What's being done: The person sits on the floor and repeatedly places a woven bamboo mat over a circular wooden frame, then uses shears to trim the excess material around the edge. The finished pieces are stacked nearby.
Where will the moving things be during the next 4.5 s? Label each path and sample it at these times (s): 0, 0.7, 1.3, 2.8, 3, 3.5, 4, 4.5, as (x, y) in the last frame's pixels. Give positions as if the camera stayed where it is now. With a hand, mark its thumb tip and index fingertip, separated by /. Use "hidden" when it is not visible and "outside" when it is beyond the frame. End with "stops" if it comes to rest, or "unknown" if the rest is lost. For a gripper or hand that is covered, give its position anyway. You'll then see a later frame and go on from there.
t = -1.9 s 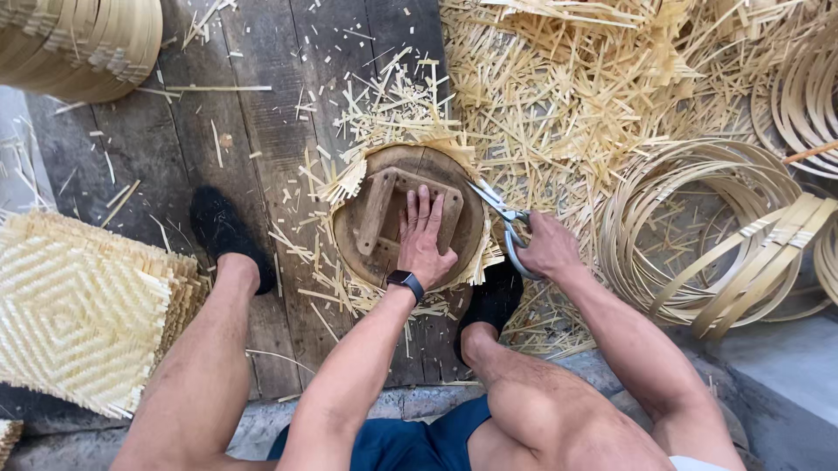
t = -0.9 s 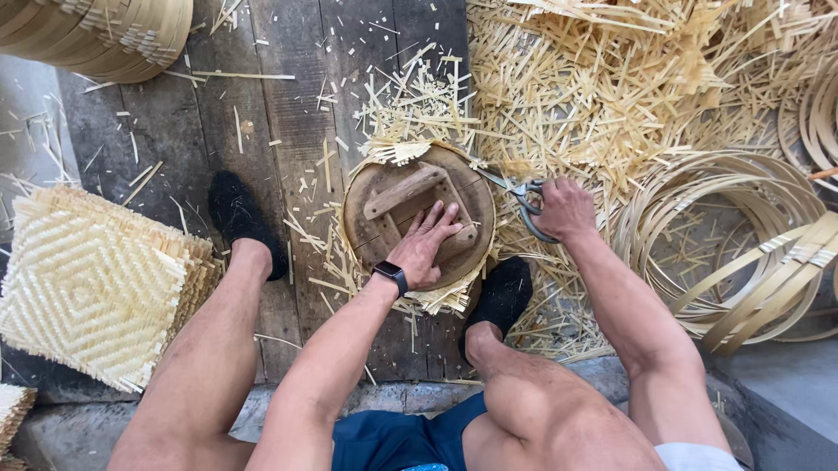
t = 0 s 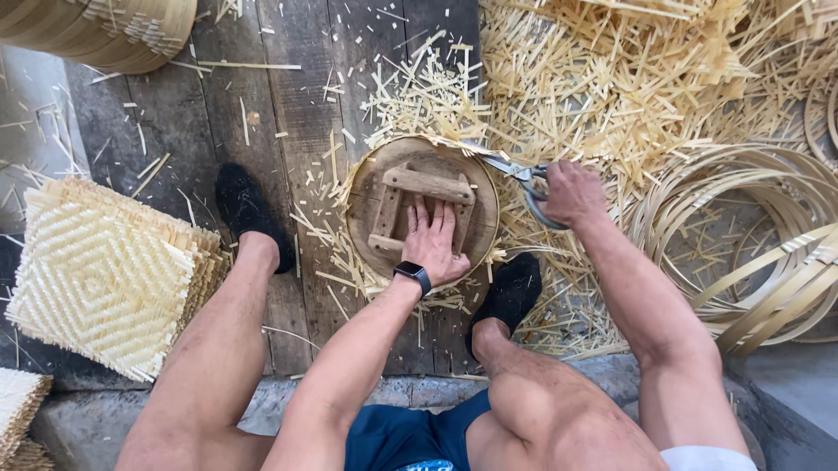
metal shears: (524, 177) (516, 184) (516, 172) (492, 182) (510, 188) (510, 181) (513, 183) (505, 174)
left hand: (463, 259)/(446, 200) (444, 280)/(453, 217) (467, 232)/(414, 187) (420, 281)/(445, 222) (445, 263)/(412, 202) (461, 248)/(419, 198) (451, 270)/(430, 208) (434, 284)/(440, 218)
right hand: (536, 186)/(556, 176) (535, 192)/(548, 176) (530, 188)/(550, 167) (499, 203)/(524, 185) (520, 201)/(537, 194) (519, 195)/(538, 181) (522, 191)/(538, 172) (512, 190)/(533, 167)

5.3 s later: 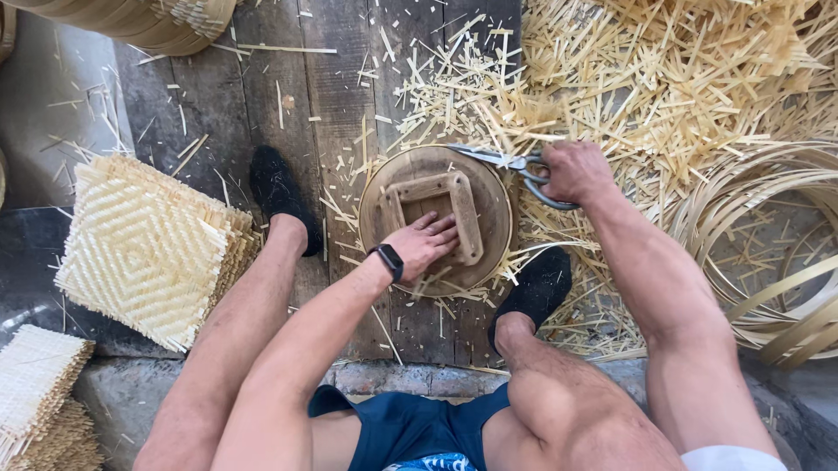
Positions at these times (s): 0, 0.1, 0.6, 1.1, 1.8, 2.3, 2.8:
metal shears: (519, 165) (537, 161) (617, 139) stops
round wooden mold with square handle: (436, 218) (435, 217) (438, 216) (438, 213) (446, 190) (445, 192) (504, 202)
round woven bamboo tray: (436, 218) (435, 217) (438, 216) (438, 213) (446, 192) (445, 194) (489, 178)
left hand: (423, 274)/(462, 233) (424, 272)/(453, 238) (469, 142)/(464, 136) (420, 128)/(407, 148) (407, 258)/(399, 254) (411, 255)/(405, 254) (451, 260)/(431, 216)
right hand: (542, 173)/(552, 172) (560, 172)/(568, 176) (518, 205)/(521, 203) (506, 220)/(515, 220) (520, 221)/(523, 214) (515, 216)/(524, 209) (541, 185)/(506, 163)

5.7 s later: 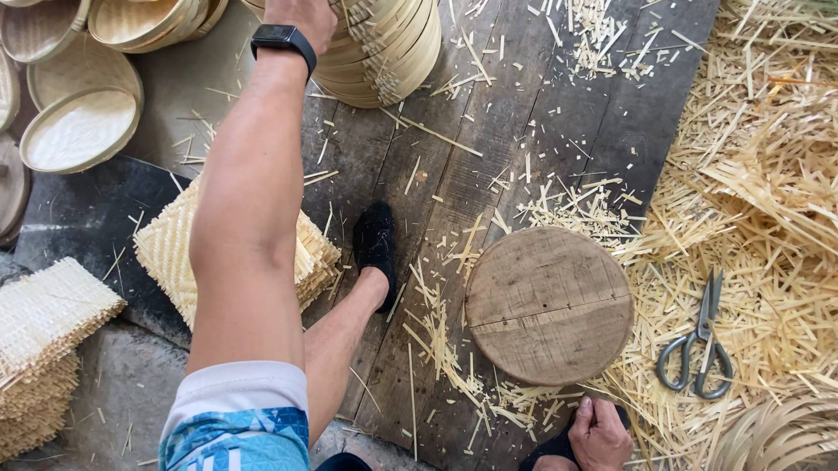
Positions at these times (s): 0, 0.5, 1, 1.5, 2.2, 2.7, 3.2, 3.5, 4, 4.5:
woven bamboo mat: (216, 249) (216, 249) (222, 257) (235, 263) (194, 259) (549, 320) (541, 307) (547, 306) (558, 311) (522, 285)
right hand: (585, 396)/(588, 403) (586, 392)/(588, 399) (585, 397)/(589, 413) (589, 402)/(594, 420) (599, 399)/(602, 406) (633, 368)/(630, 362) (608, 363)/(636, 356) (530, 357)/(549, 323) (525, 356)/(539, 329) (742, 440)/(783, 437)

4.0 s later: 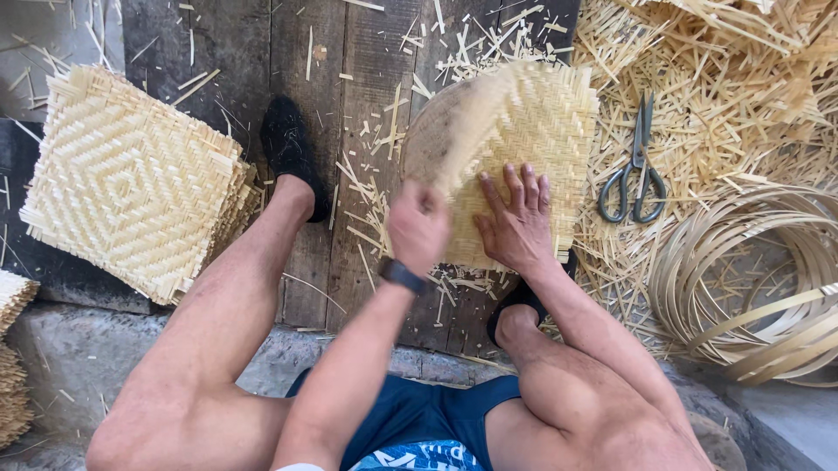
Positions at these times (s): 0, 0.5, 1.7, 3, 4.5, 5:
woven bamboo mat: (504, 164) (487, 155) (487, 164) stops
thin bamboo hoop: hidden hidden outside (526, 127) (487, 160) (484, 162)
left hand: (438, 198)/(428, 197) (407, 166)/(382, 141) (458, 109)/(425, 80) (381, 105)/(391, 134) (404, 167)/(397, 156) (412, 135)/(401, 120)
right hand: (479, 219)/(487, 187) (693, 230)/(731, 215) outside (663, 173)/(671, 119) (570, 192)/(577, 177) (553, 187)/(574, 159)

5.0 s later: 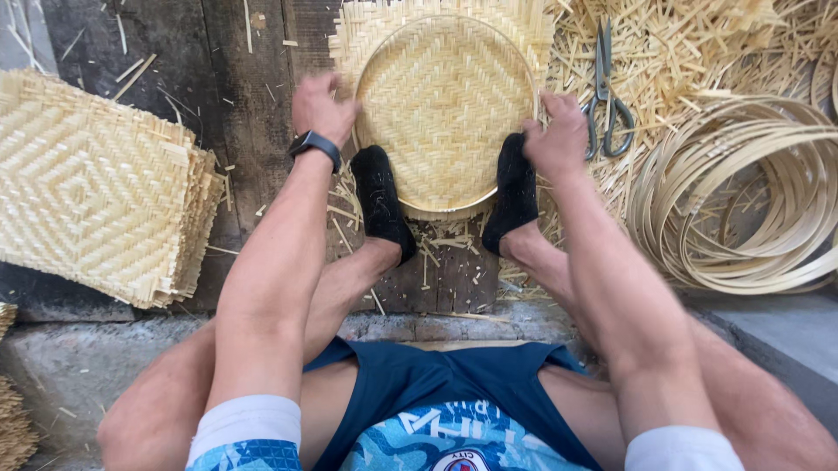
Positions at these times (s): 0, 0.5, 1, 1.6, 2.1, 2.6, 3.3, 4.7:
woven bamboo mat: (444, 107) (451, 118) (452, 117) (451, 132) (446, 138) (455, 142) (450, 119) (468, 142)
thin bamboo hoop: (445, 114) (450, 132) (452, 127) (452, 135) (446, 140) (456, 143) (450, 120) (472, 145)
left hand: (365, 93)/(350, 79) (439, 21)/(437, 13) (438, 24)/(440, 22) (441, 21)/(432, 39) (438, 28)/(420, 12) (367, 77)/(374, 115) (316, 116)/(314, 124) (447, 175)/(411, 138)
right hand: (517, 127)/(534, 93) (403, 214)/(399, 172) (432, 128)/(436, 94) (510, 28)/(510, 42) outside/(460, 13) (379, 40)/(435, 63) (652, 178)/(665, 172) (488, 137)/(481, 88)

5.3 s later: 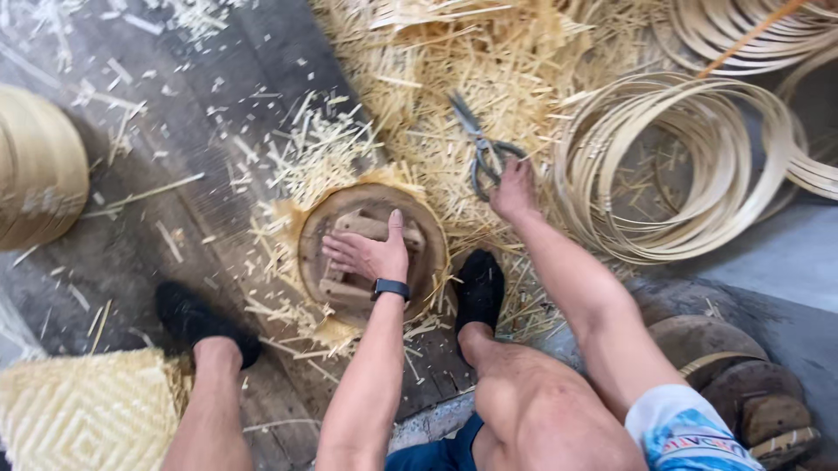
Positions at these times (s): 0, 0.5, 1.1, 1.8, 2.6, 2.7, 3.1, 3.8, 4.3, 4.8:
metal shears: (482, 145) (480, 197) (444, 172) (452, 176) (447, 177) (442, 175) (445, 177) (418, 184) (411, 178) (418, 182)
round wooden mold with square handle: (371, 251) (364, 225) (365, 228) (372, 237) (365, 247) stops
woven bamboo mat: (368, 253) (363, 223) (364, 228) (373, 239) (366, 247) (369, 247) (370, 251) (363, 256) (366, 251) (365, 249)
thin bamboo hoop: (371, 254) (365, 228) (366, 230) (372, 238) (366, 248) stops
left hand: (393, 221)/(329, 233) (413, 237)/(379, 193) (412, 248)/(382, 198) (401, 276)/(409, 223) (418, 269)/(374, 224) (418, 272)/(377, 224) (409, 292)/(386, 236) (416, 247)/(353, 219) (418, 270)/(371, 219) (405, 293)/(396, 233)
right hand: (490, 184)/(510, 160) (478, 216)/(495, 198) (458, 181)/(473, 163) (459, 182)/(478, 166) (462, 181)/(473, 169) (448, 183)/(462, 163) (454, 188)/(465, 166) (438, 198)/(448, 171) (432, 184)/(439, 162) (436, 184)/(450, 168)

